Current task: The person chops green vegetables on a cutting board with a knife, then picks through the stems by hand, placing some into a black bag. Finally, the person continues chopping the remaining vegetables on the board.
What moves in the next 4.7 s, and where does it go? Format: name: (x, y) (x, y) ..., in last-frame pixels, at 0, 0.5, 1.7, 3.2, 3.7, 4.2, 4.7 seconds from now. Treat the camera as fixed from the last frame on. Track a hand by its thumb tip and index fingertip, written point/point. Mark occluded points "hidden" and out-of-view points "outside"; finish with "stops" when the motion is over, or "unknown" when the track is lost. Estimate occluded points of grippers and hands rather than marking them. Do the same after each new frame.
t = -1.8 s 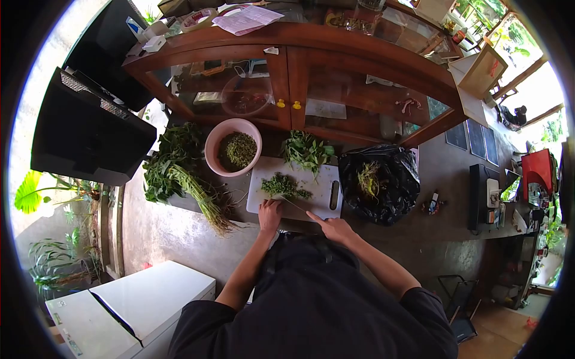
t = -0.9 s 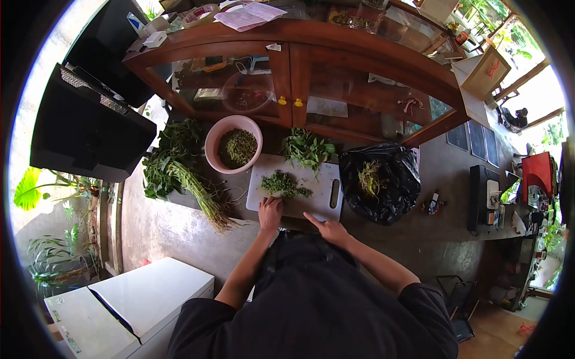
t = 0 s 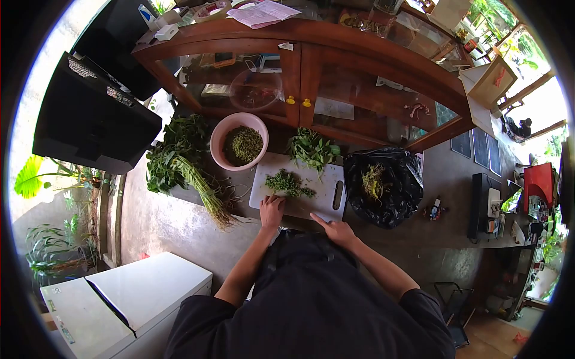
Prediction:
left hand: (283, 200)/(283, 197) (281, 202)/(283, 197) (282, 200)/(281, 197) (279, 200)/(279, 197) (279, 201)/(278, 198) (275, 201)/(275, 195) (271, 201)/(272, 195)
right hand: (329, 226)/(313, 211) (330, 226)/(314, 209) (317, 227)/(307, 208) (318, 227)/(304, 209) (322, 225)/(306, 209) (324, 224)/(326, 213) (316, 209)/(318, 204)

